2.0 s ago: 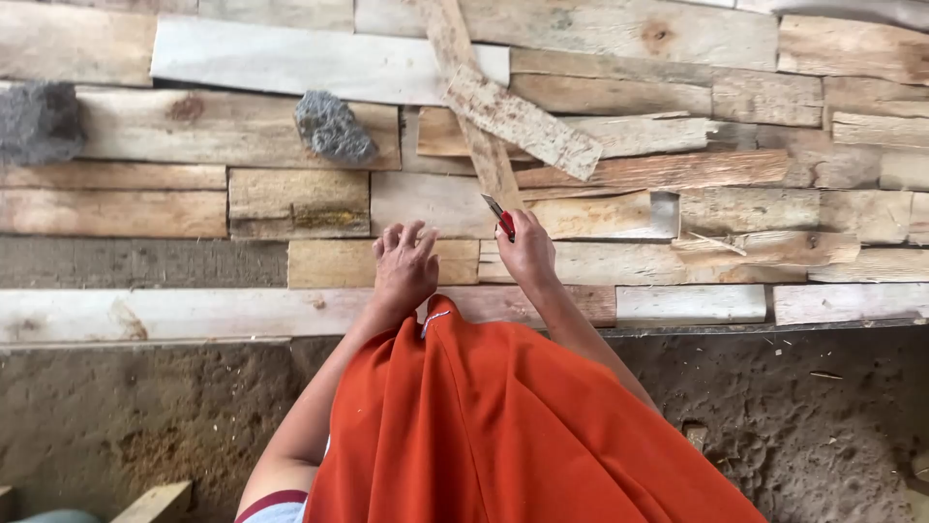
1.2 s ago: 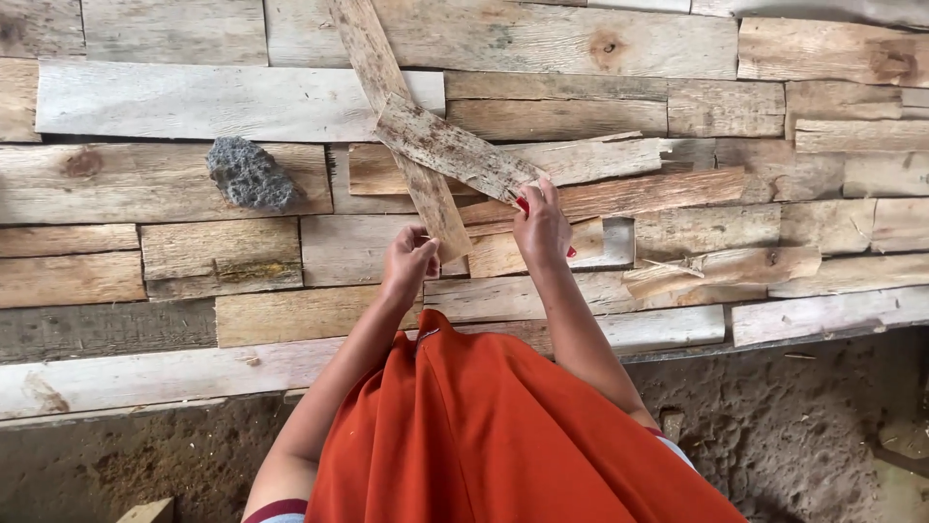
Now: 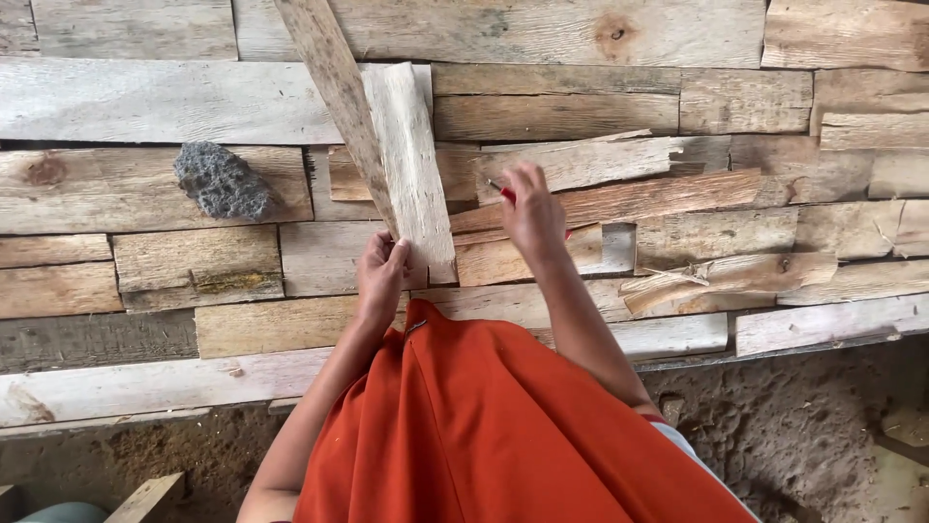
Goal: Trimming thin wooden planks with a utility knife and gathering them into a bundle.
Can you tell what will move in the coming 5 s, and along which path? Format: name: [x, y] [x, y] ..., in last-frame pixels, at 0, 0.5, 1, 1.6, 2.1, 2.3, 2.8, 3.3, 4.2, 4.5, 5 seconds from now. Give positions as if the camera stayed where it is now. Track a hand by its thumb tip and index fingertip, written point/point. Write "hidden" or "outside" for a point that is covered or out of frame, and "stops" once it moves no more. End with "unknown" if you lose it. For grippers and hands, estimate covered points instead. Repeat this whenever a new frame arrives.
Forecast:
red utility knife: [508, 193] [499, 157] [550, 132] [534, 158] [451, 195] [454, 194] [478, 148] [442, 172] [493, 203] [475, 234] [355, 272]
long narrow mottled plank: [343, 102] [342, 96] [343, 93] [336, 94] [241, 85] [161, 99] [130, 123] [258, 88] [295, 107] stops
short white plank with speckled back: [411, 171] [412, 164] [412, 164] [406, 164] [331, 133] [306, 151] [317, 170] [372, 142] [385, 152] stops
splintered plank, pale with brown back: [584, 164] [582, 164] [617, 114] [534, 108] [535, 84] stops
long wide tan plank with knot: [457, 174] [457, 174] [457, 174] [457, 174] [477, 151] [481, 150] [457, 113] [480, 114] [367, 326] [288, 393] outside
left hand: [402, 242]/[402, 236] [405, 241]/[403, 235] [403, 244]/[384, 223] [404, 246]/[384, 218] [358, 240]/[327, 215] [365, 250]/[333, 232] [379, 259]/[350, 250] [410, 233]/[385, 218] [351, 248]/[355, 253] [278, 279]/[285, 274] [235, 317]/[242, 313]
right hand: [507, 205]/[504, 177] [505, 173]/[498, 159] [547, 113]/[542, 118] [528, 160]/[530, 155] [448, 206]/[451, 190] [451, 201]/[454, 187] [481, 136]/[478, 124] [448, 176]/[429, 148] [482, 219]/[478, 193] [466, 249]/[459, 227] [342, 289]/[339, 266]

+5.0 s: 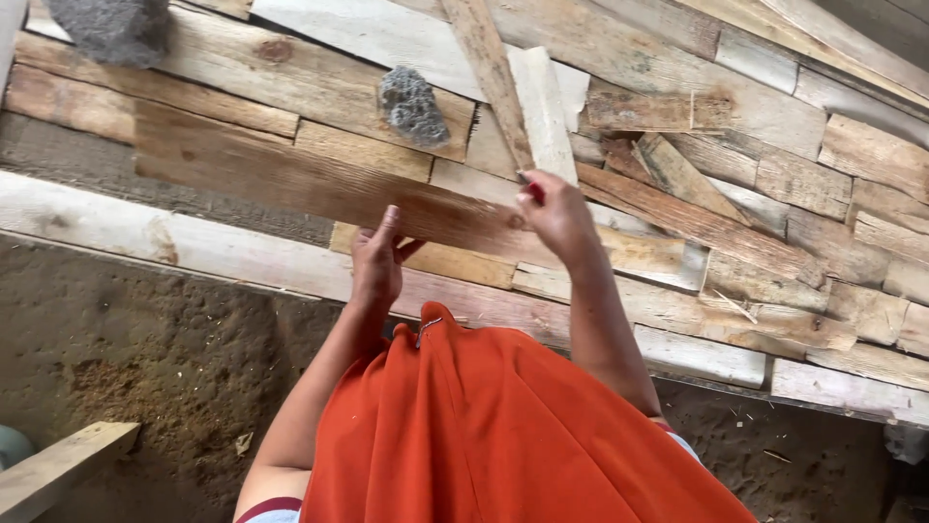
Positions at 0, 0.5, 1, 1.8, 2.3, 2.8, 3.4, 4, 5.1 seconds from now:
red utility knife: [533, 190] [470, 194] [378, 192] [280, 182] [283, 187] [282, 189] [298, 206] [256, 222] [183, 214]
long wide tan plank with knot: [356, 193] [239, 188] [270, 190] [180, 193] [175, 190] [178, 189] [185, 187] [206, 196] [185, 189]
left hand: [395, 210]/[392, 213] [269, 194]/[272, 217] [244, 206]/[196, 204] [198, 211]/[169, 171] [188, 212]/[163, 168] [189, 211]/[154, 162] [188, 210]/[153, 161] [173, 198]/[137, 159] [114, 184]/[73, 135]
right hand: [519, 201]/[517, 183] [460, 203]/[460, 179] [371, 202]/[367, 195] [272, 196]/[279, 191] [274, 198]/[282, 193] [274, 198]/[281, 192] [289, 223]/[295, 198] [254, 228]/[247, 207] [182, 220]/[165, 182]

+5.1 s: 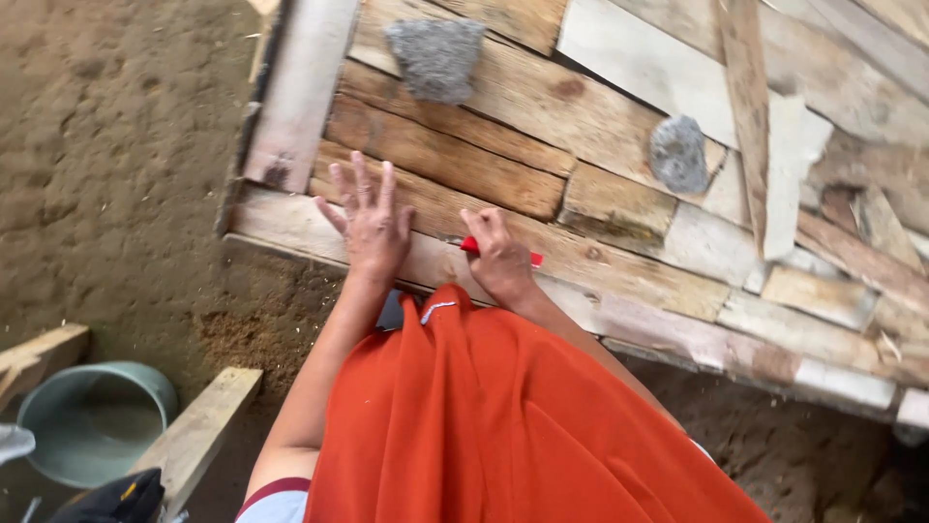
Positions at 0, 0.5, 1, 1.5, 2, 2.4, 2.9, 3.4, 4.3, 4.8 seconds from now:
red utility knife: [475, 245] [554, 272] [603, 292] [654, 299] [652, 275] [695, 274] [793, 273] [783, 244] [797, 253] [614, 326]
long narrow mottled plank: [748, 109] [748, 109] [748, 109] [748, 109] [748, 109] [748, 109] [748, 109] [834, 109] [854, 179] [648, 221]
long wide tan plank with knot: [486, 225] [473, 216] [465, 218] [467, 219] [468, 214] [490, 221] stops
left hand: [410, 211]/[388, 166] [522, 256]/[541, 227] [565, 287]/[586, 246] [568, 284]/[588, 246] [572, 280]/[589, 246] [630, 274]/[658, 251] [762, 286]/[766, 267] [760, 225]/[736, 213] [742, 268]/[743, 262] [555, 271]/[580, 267]
right hand: [470, 250]/[461, 215] [546, 272]/[553, 260] [592, 290]/[608, 276] [642, 287]/[652, 281] [643, 273]/[648, 269] [690, 273]/[690, 271] [784, 277]/[790, 273] [764, 247]/[797, 229] [768, 251]/[802, 217] [592, 326]/[620, 300]

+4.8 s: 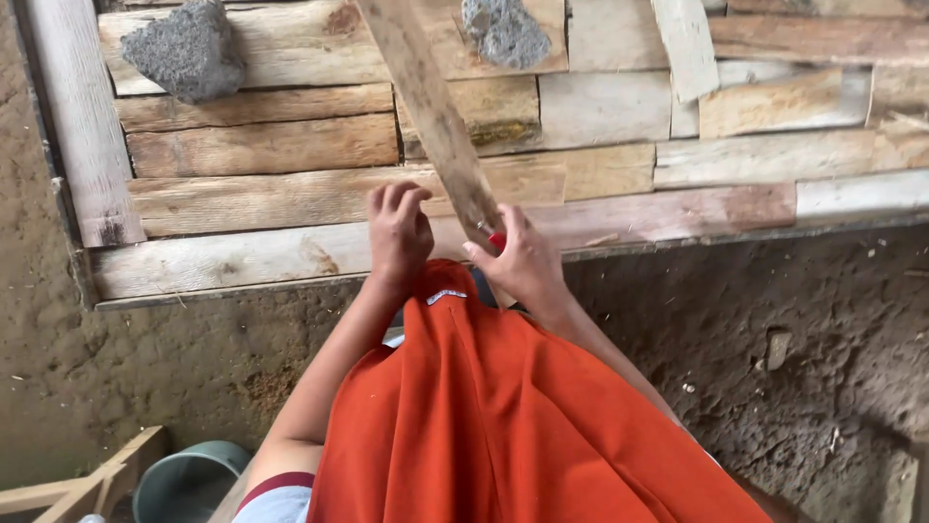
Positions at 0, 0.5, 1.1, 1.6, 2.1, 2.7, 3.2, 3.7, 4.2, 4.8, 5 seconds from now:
red utility knife: [496, 240] [493, 240] hidden hidden [418, 190] [493, 220] [555, 224] [466, 268] [452, 266] [449, 265] [459, 276]
long narrow mottled plank: [433, 109] [441, 130] [439, 116] [439, 116] [439, 116] [454, 129] [548, 171] [448, 150] stops
left hand: [415, 211]/[429, 194] [375, 221]/[351, 181] [324, 223]/[283, 186] [319, 220]/[281, 185] [321, 217]/[280, 181] [439, 218]/[432, 166] [445, 221]/[436, 168] [425, 203]/[424, 160] [438, 212]/[428, 165] [440, 216]/[437, 172] [439, 214]/[438, 172]
right hand: [467, 250]/[496, 210] [467, 249]/[503, 212] [359, 206]/[373, 198] [353, 208]/[369, 203] [417, 207]/[429, 200] [466, 237]/[495, 219] [519, 229]/[557, 211] [439, 281]/[472, 234] [434, 279]/[468, 236] [428, 283]/[468, 238] [435, 297]/[470, 237]

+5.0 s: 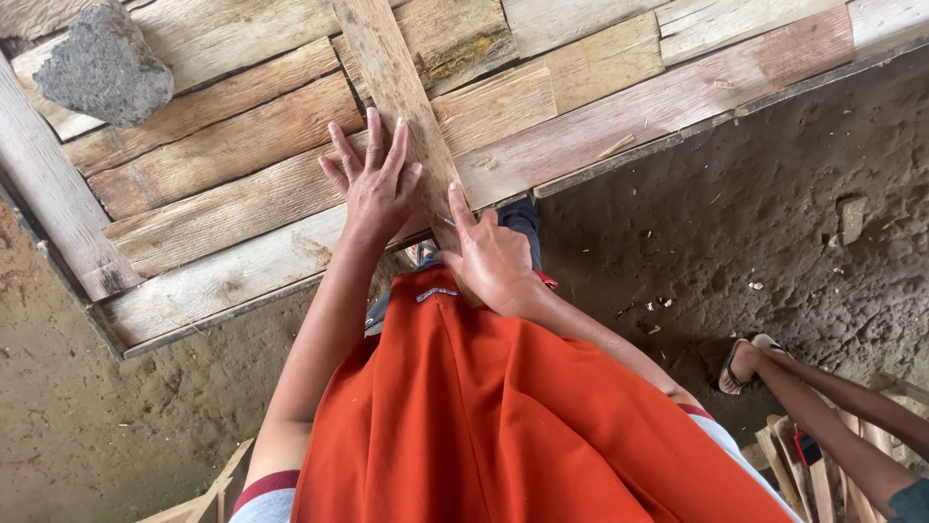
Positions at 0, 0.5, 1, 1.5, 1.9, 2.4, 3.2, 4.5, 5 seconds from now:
red utility knife: [457, 231] [443, 189] [434, 146] [458, 199] [466, 193] [472, 189] [438, 208] [479, 190] [478, 191]
long narrow mottled plank: [395, 90] [398, 83] [391, 73] [397, 82] [395, 83] [394, 87] [362, 80] [390, 91] [391, 90]
left hand: [420, 170]/[405, 124] [398, 161]/[378, 116] [405, 176]/[393, 121] [424, 187]/[405, 131] [423, 189]/[406, 132] [428, 189]/[410, 131] [410, 164]/[377, 118] [420, 184]/[384, 123] [421, 181]/[388, 117]
right hand: [438, 260]/[457, 185] [428, 204]/[443, 130] [426, 157]/[432, 113] [446, 214]/[455, 172] [452, 207]/[456, 172] [461, 199]/[458, 172] [440, 216]/[430, 177] [464, 205]/[459, 172] [463, 203]/[459, 172]

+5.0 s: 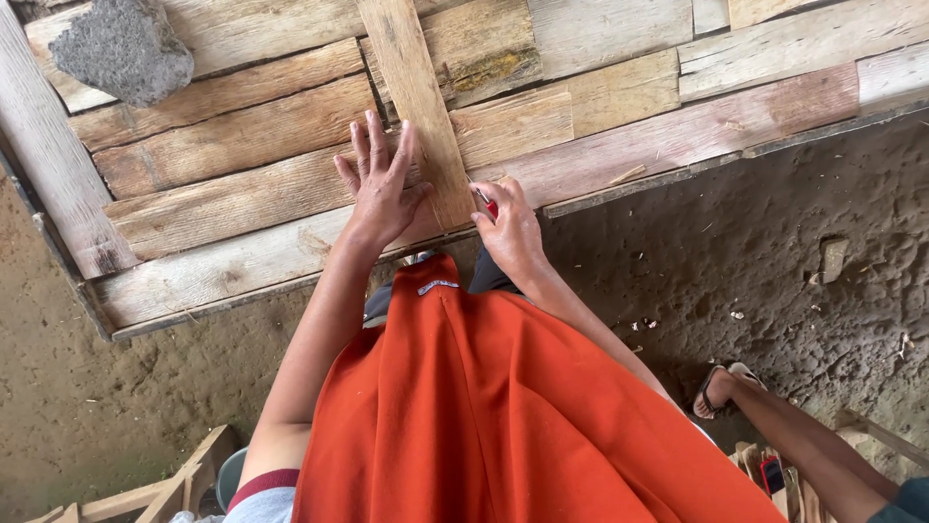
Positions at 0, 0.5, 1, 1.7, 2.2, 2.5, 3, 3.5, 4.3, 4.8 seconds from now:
red utility knife: [489, 206] [492, 207] [489, 210] [488, 209] [486, 210] [484, 210] [480, 206] [477, 208] [476, 209] [478, 147]
long narrow mottled plank: [414, 99] [413, 97] [411, 95] [413, 93] [413, 97] [409, 88] [401, 69] [399, 38] [390, 31] [389, 31]
long wide tan plank with knot: [340, 173] [338, 174] [339, 175] [340, 174] [338, 174] [334, 173] [328, 176] [341, 174] [331, 177] [319, 180]
left hand: [433, 191]/[408, 125] [438, 195]/[415, 129] [446, 195]/[417, 129] [448, 195]/[400, 125] [447, 196]/[402, 124] [445, 196]/[401, 124] [443, 197]/[399, 125] [446, 197]/[404, 124] [441, 196]/[438, 143] [426, 192]/[438, 146]
right hand: [472, 217]/[472, 186] [476, 219]/[474, 190] [474, 219]/[471, 190] [472, 218]/[472, 190] [471, 218]/[472, 191] [471, 219]/[472, 192] [469, 222]/[468, 193] [473, 221]/[469, 197] [471, 222]/[473, 203] [471, 155]/[480, 154]

